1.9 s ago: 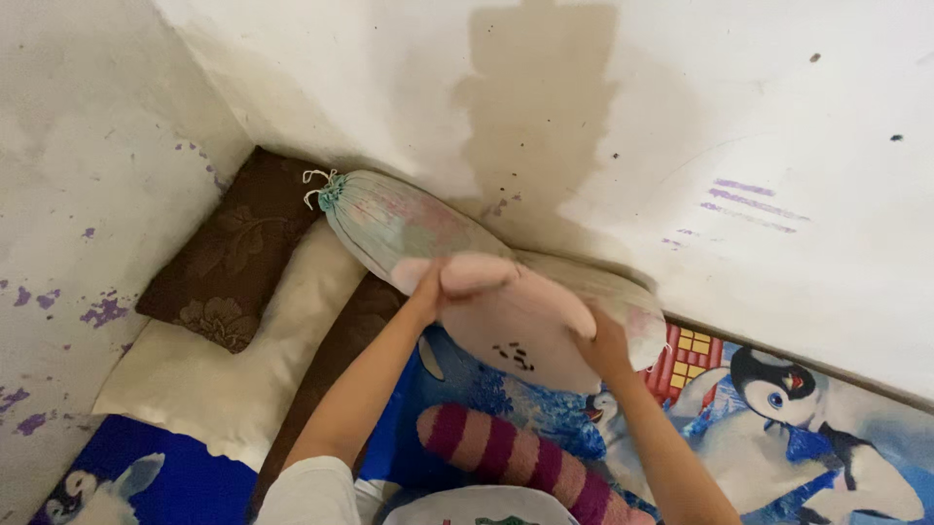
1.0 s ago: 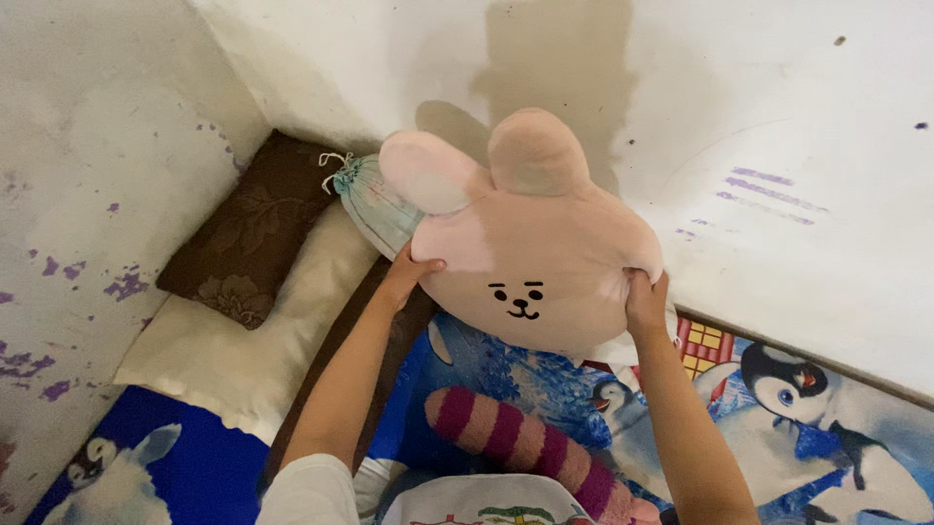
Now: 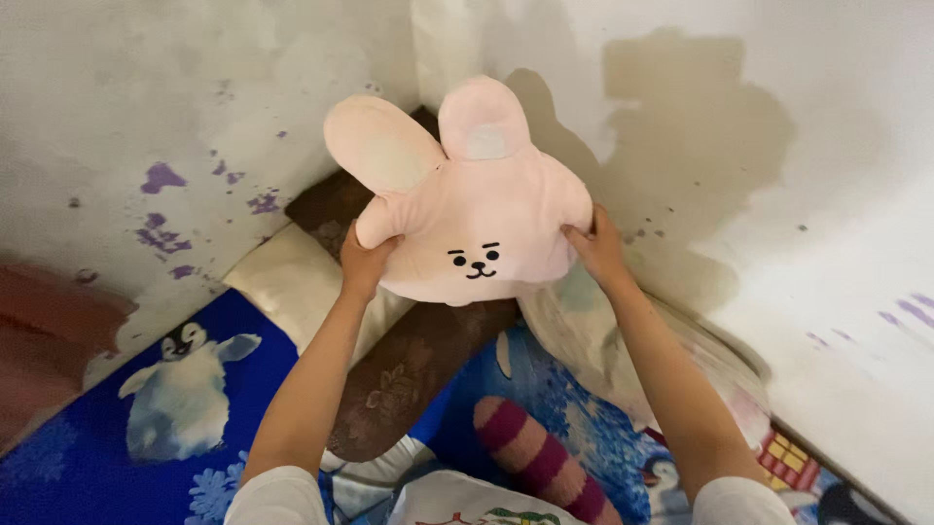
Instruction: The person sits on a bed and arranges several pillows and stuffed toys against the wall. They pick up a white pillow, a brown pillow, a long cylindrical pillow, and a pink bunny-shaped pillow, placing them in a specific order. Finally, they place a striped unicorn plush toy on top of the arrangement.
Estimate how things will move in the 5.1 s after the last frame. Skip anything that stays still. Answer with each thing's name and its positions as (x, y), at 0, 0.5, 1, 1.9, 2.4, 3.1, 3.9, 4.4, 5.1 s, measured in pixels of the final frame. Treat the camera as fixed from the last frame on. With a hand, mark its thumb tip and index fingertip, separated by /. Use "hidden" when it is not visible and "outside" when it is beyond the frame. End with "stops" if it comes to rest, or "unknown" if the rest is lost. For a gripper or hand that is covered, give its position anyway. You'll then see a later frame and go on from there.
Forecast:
pink bunny-shaped pillow: (471, 222) (386, 179) (367, 115) (362, 176) (355, 181) (376, 176) stops
brown cylindrical bolster: (416, 365) (416, 365) (416, 365) (416, 365) (416, 365) (416, 365) (449, 376) (450, 374) (422, 359)
left hand: (401, 237)/(382, 218) (310, 204)/(279, 190) (283, 134)/(256, 127) (332, 213)/(307, 177) (324, 233)/(305, 194) (353, 255)/(337, 226) (438, 377)/(417, 344) (444, 395)/(425, 353) (434, 352)/(435, 326)
right hand: (564, 226)/(578, 204) (473, 172)/(481, 154) (444, 84)/(459, 64) (389, 197)/(388, 164) (393, 210)/(394, 177) (416, 219)/(420, 185) (514, 253)/(516, 217) (575, 265)/(582, 226) (637, 264)/(648, 229)

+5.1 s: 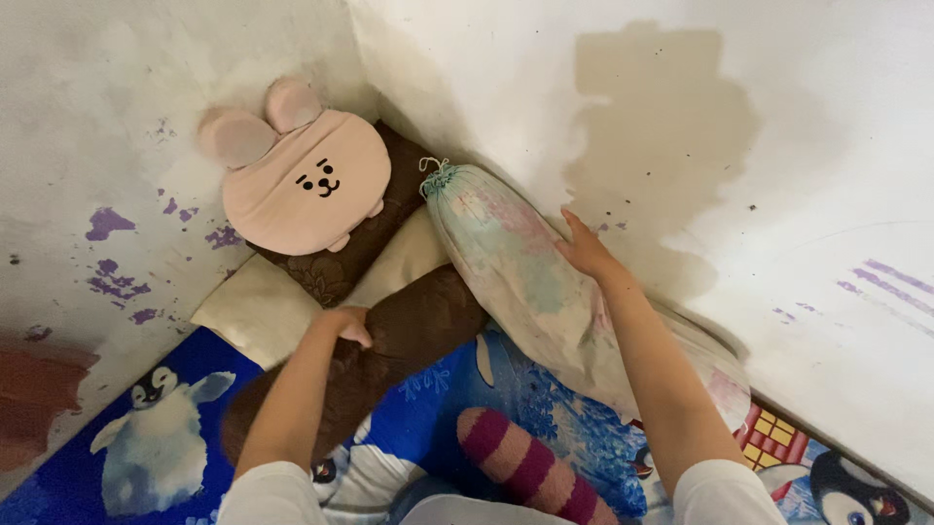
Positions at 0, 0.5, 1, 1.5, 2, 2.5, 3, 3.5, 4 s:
brown cylindrical bolster: (358, 357) (293, 302) (447, 270) (541, 264) (633, 230) (613, 258) (627, 248) (621, 256) (618, 275)
left hand: (363, 348)/(367, 323) (338, 298)/(360, 268) (433, 256)/(463, 235) (513, 250)/(550, 229) (590, 212)/(625, 195) (527, 272)/(549, 252) (550, 259)/(571, 221) (526, 285)/(545, 237) (515, 305)/(539, 259)
right hand: (556, 244)/(564, 210) (547, 267)/(547, 236) (538, 314)/(537, 261) (604, 312)/(616, 279) (685, 294)/(707, 262) (650, 358)/(661, 326) (653, 337)/(667, 298) (641, 357)/(656, 314) (634, 378)/(647, 335)

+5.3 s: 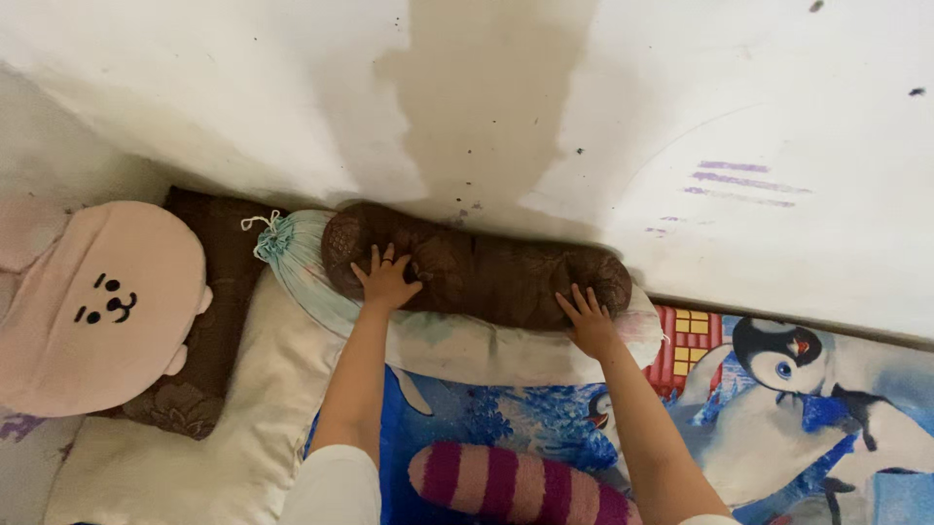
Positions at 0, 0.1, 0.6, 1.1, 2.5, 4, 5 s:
brown cylindrical bolster: (476, 271) (478, 280) (469, 348) stops
striped unicorn plush toy: (537, 490) (537, 490) (537, 490) (528, 519) (520, 324) (536, 247) (458, 273)
left hand: (421, 289)/(407, 256) (428, 300)/(413, 262) (471, 417)/(472, 360) outside/(498, 472) (471, 315)/(484, 287) (463, 387)/(445, 344) (444, 288)/(436, 251)
right hand: (567, 335)/(557, 293) (575, 337)/(562, 298) (582, 352)/(570, 315) (594, 372)/(581, 335) (572, 281)/(566, 297) (527, 283)/(528, 254) (512, 247)/(486, 245)

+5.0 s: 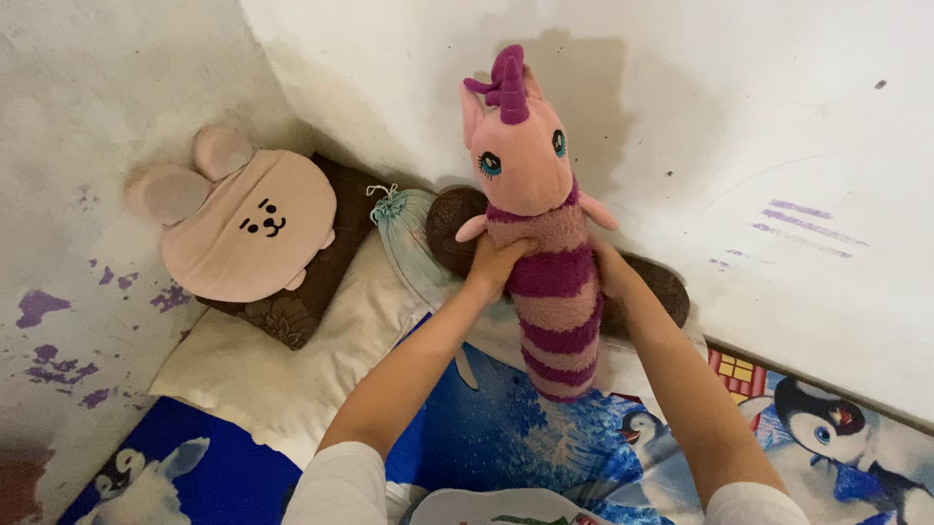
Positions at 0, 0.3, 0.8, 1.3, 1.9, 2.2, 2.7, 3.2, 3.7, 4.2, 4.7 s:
striped unicorn plush toy: (540, 241) (534, 214) (572, 173) (576, 172) (554, 232) (559, 227) (549, 248) (550, 257) (548, 269) (546, 258) (543, 228)
left hand: (531, 241)/(527, 217) (519, 218)/(514, 197) (533, 169)/(533, 152) (501, 167)/(505, 157) (491, 253)/(480, 245) (521, 246)/(516, 203) (498, 265)/(492, 228) (498, 270)/(491, 236) (496, 276)/(489, 240) (497, 271)/(495, 237) (490, 275)/(481, 241)
right hand: (585, 232)/(562, 234) (596, 265)/(571, 265) (589, 304)/(643, 257) (654, 251)/(667, 205) (600, 304)/(612, 260) (597, 298)/(614, 251) (593, 318)/(601, 279) (592, 322)/(599, 284) (590, 328)/(596, 293) (592, 293)/(595, 265) (573, 285)/(590, 259)

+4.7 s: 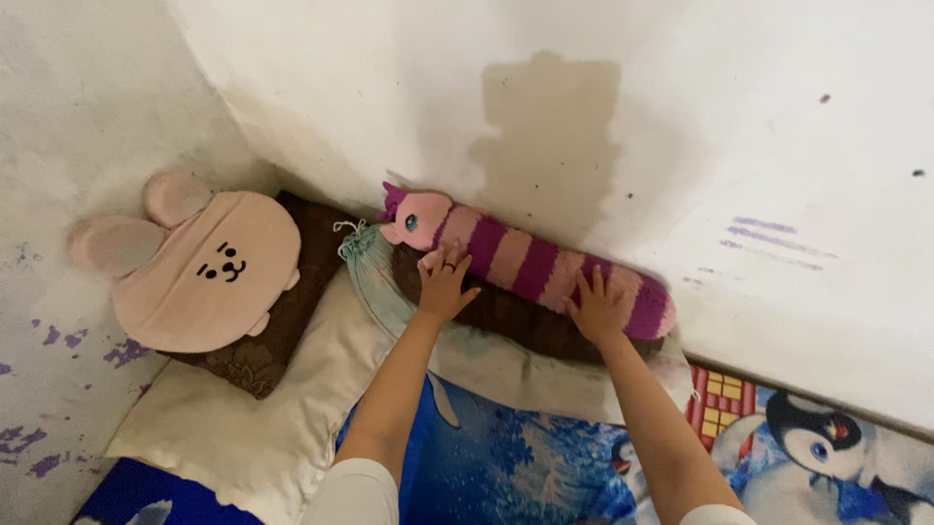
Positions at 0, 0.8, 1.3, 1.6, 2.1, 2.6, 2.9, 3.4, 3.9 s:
left hand: (477, 291)/(467, 256) (479, 311)/(466, 278) (472, 353)/(456, 321) (473, 412)/(454, 376) (472, 448)/(452, 409) (478, 415)/(454, 372) (478, 408)/(453, 357) outside/(510, 456) outside
right hand: (563, 298)/(580, 270) (535, 334)/(543, 295) (533, 368)/(545, 329) (529, 425)/(542, 385) (526, 447)/(543, 406) (530, 431)/(552, 385) (548, 430)/(574, 374) outside/(640, 453) outside

